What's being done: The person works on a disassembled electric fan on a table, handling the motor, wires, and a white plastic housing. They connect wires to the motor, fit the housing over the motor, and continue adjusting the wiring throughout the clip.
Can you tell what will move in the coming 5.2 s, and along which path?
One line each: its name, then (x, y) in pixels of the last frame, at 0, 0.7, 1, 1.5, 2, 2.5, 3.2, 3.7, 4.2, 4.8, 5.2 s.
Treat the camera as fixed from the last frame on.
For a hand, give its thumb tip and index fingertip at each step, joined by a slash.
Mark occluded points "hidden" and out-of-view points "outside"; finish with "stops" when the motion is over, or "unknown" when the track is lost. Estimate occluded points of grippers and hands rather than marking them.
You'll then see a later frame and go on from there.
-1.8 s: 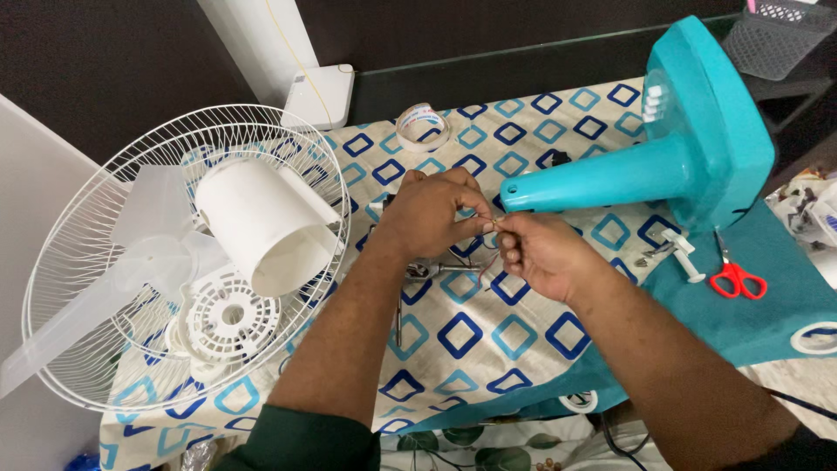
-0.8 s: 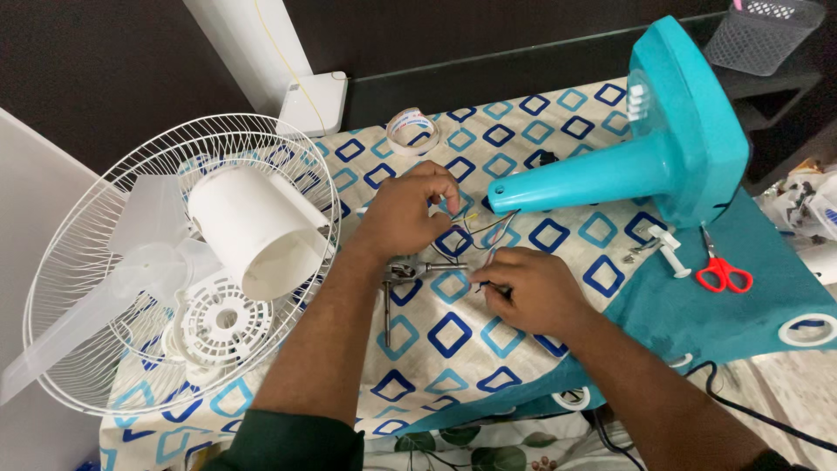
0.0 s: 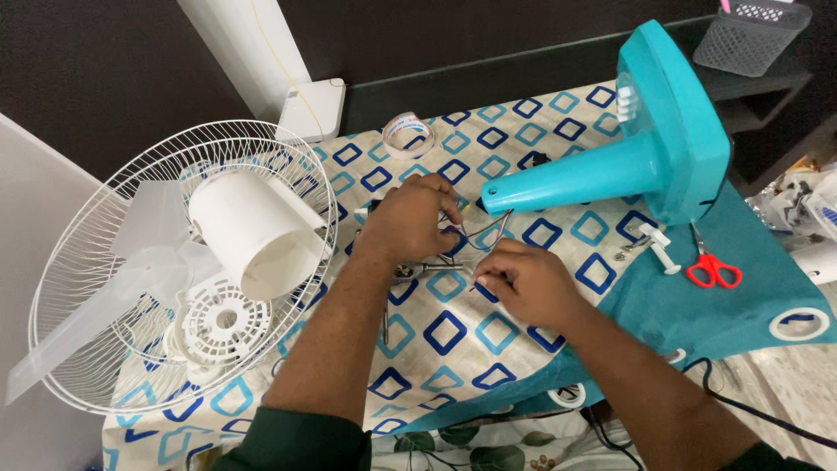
left hand: (449, 246)/(455, 227) (461, 233)/(459, 225) (462, 232)/(462, 221) (463, 236)/(460, 229) (458, 235)/(460, 232) (462, 238)/(453, 239) (459, 240)/(454, 238) (461, 238)/(458, 239) (463, 240)/(456, 239) stops
right hand: (480, 282)/(480, 275) (469, 231)/(472, 224) (468, 236)/(470, 231) (465, 236)/(467, 236) (478, 234)/(472, 218) (474, 233)/(472, 221) (469, 235)/(474, 236) (491, 208)/(486, 243) (469, 230)/(477, 225) (486, 220)/(486, 230) (482, 231)/(473, 222)

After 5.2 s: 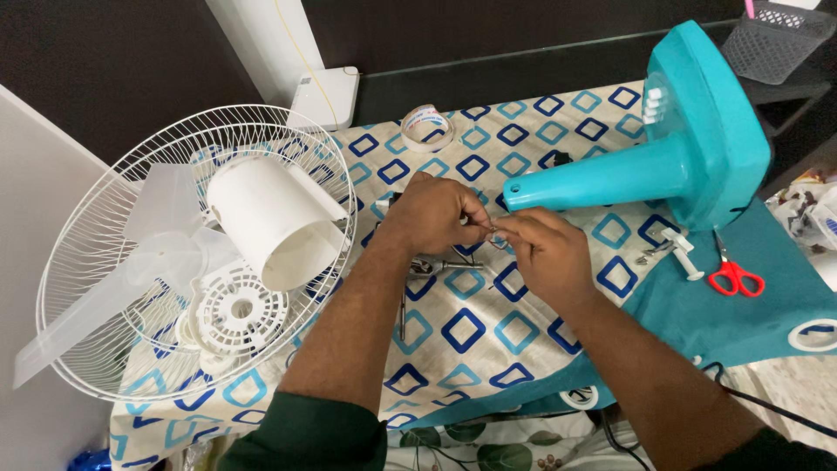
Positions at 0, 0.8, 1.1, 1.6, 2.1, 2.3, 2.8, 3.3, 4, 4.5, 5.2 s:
bunch of thin motor wires: (492, 232) (492, 236) (495, 234) (489, 235) (486, 229) (497, 235) (498, 238) (498, 238) (498, 238) (498, 238) (473, 245)
left hand: (486, 242)/(483, 239) (484, 244)/(481, 241) (487, 241)/(482, 238) (487, 241)/(479, 237) (482, 235)/(470, 237) (478, 240)/(486, 227) (457, 194)/(470, 186) (464, 184)/(464, 180) (458, 289)/(435, 246) (470, 311)/(456, 274) (509, 231)/(517, 236)
right hand: (507, 229)/(499, 219) (495, 221)/(494, 228) (507, 218)/(502, 224) (494, 224)/(501, 224) (488, 220)/(502, 241) (523, 213)/(526, 241) (604, 269)/(626, 284) (691, 214)/(787, 173) (674, 208)/(746, 172) (677, 209)/(726, 191) (683, 214)/(735, 195)

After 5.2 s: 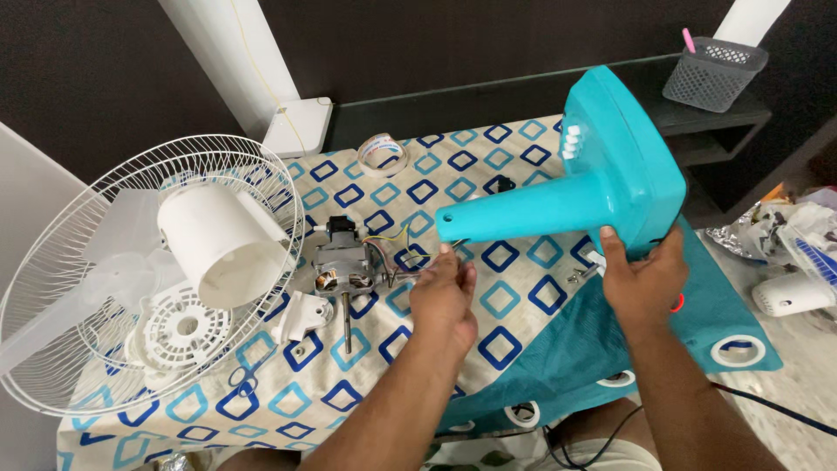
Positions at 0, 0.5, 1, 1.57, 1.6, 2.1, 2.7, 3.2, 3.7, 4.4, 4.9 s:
bunch of thin motor wires: (408, 262) (408, 262) (405, 256) (408, 259) (408, 258) (431, 254) (429, 253) (428, 240) (423, 254) stops
left hand: (446, 249)/(455, 254) (425, 251)/(437, 258) (412, 243)/(422, 255) (421, 266)/(433, 274) (425, 273)/(435, 281) (431, 287)/(426, 227) (434, 286)/(430, 257) (441, 265)/(429, 251) (425, 265)/(422, 256) (423, 278)/(426, 259) (429, 280)/(425, 260)

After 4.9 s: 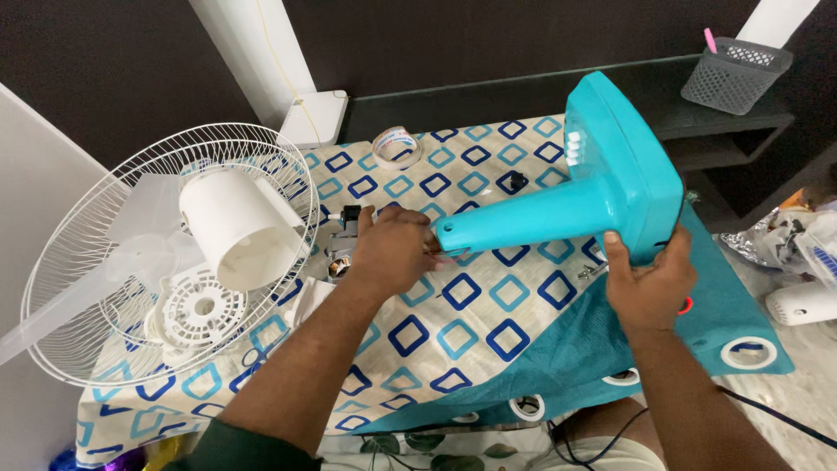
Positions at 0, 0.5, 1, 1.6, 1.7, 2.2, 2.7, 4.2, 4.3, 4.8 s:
grey metal fan motor: (347, 245) (347, 245) (347, 245) (347, 245) (347, 245) (347, 245) (347, 245) (347, 245) (347, 245) (358, 257)
white plastic motor housing: (241, 229) (241, 229) (241, 229) (241, 229) (241, 229) (241, 229) (241, 229) (244, 271) (249, 282) (214, 297)
bunch of thin motor wires: (432, 245) (431, 240) (431, 240) (403, 255) stops
left hand: (436, 272)/(432, 252) (444, 257)/(439, 246) (461, 263)/(420, 214) (380, 265)/(347, 226) (370, 276)/(330, 233) (307, 348)/(292, 335) (297, 382)/(282, 356) (168, 338)/(249, 286) (178, 362)/(263, 299) (141, 370)/(218, 308)
right hand: (608, 233)/(659, 219) (612, 234)/(660, 217) (605, 235)/(655, 220) (596, 241)/(646, 223) (597, 244)/(653, 220) (495, 297)/(515, 285) (385, 349)/(394, 335) (401, 292)/(400, 301) (388, 297)/(388, 309) (380, 281)/(379, 302)

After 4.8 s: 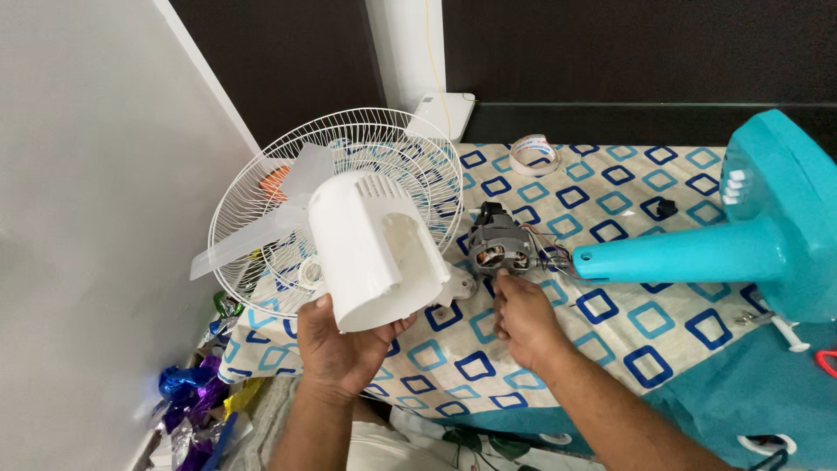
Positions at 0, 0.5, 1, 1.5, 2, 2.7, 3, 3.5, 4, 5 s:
grey metal fan motor: (500, 245) (536, 239) (543, 247) (521, 252) (523, 253) (521, 250) (522, 253) (512, 246) (515, 254) (515, 254)
white plastic motor housing: (377, 251) (434, 257) (448, 224) (368, 177) (415, 179) stops
round white slotted motor cover: (358, 263) (358, 263) (358, 263) (358, 263) (358, 263) (358, 263) (362, 256) (238, 211) (324, 262) (335, 274)
left hand: (322, 298)/(374, 262) (415, 293)/(393, 251) (451, 261)/(388, 218) (374, 192)/(336, 185) (358, 174)/(364, 192) (335, 310)/(321, 259) (343, 265)/(329, 271) (209, 226)/(221, 231) (297, 253)/(287, 245) (489, 312)/(486, 282)
right hand: (501, 274)/(498, 293) (537, 284)/(535, 304) (550, 297)/(545, 316) (530, 293)/(523, 312) (527, 292)/(522, 308) (526, 295)/(528, 308) (524, 302)/(528, 302) (504, 276)/(513, 266) (565, 270)/(578, 257) (714, 353)/(731, 337)

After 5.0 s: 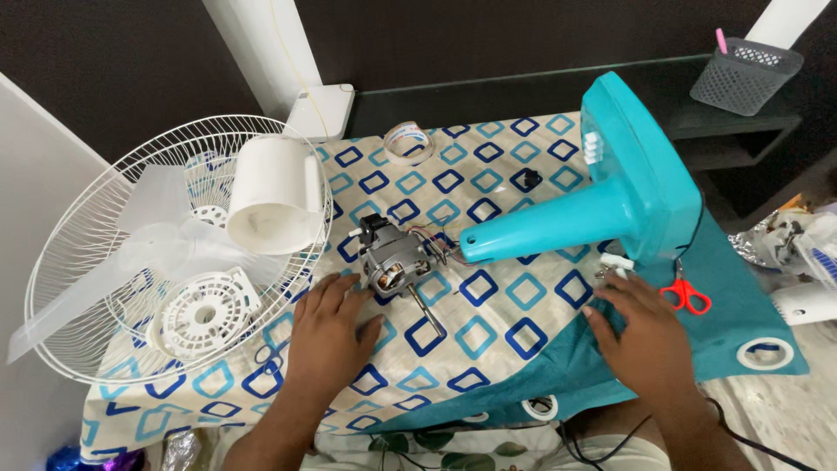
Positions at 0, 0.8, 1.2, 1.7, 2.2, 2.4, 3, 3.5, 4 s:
grey metal fan motor: (394, 258) (394, 258) (394, 258) (394, 258) (385, 254) (392, 256) (414, 276) (406, 282) (406, 282)
white plastic oscillation knob pin: hidden (597, 310) (522, 305) (364, 342) (329, 342) (336, 341) (362, 308) (356, 313) (362, 303)
left hand: (379, 322)/(369, 292) (353, 344)/(348, 311) (386, 362)/(375, 331) (370, 362)/(367, 342) (336, 360)/(341, 350) (342, 356)/(347, 351) (362, 321)/(376, 324) (358, 325)/(370, 339) (370, 321)/(379, 332)
right hand: (588, 312)/(598, 294) (582, 310)/(606, 285) (518, 314)/(518, 302) (378, 338)/(381, 340) (351, 290)/(406, 213) (377, 293)/(400, 225) (424, 316)/(397, 247) (415, 320)/(391, 256) (395, 331)/(392, 255)

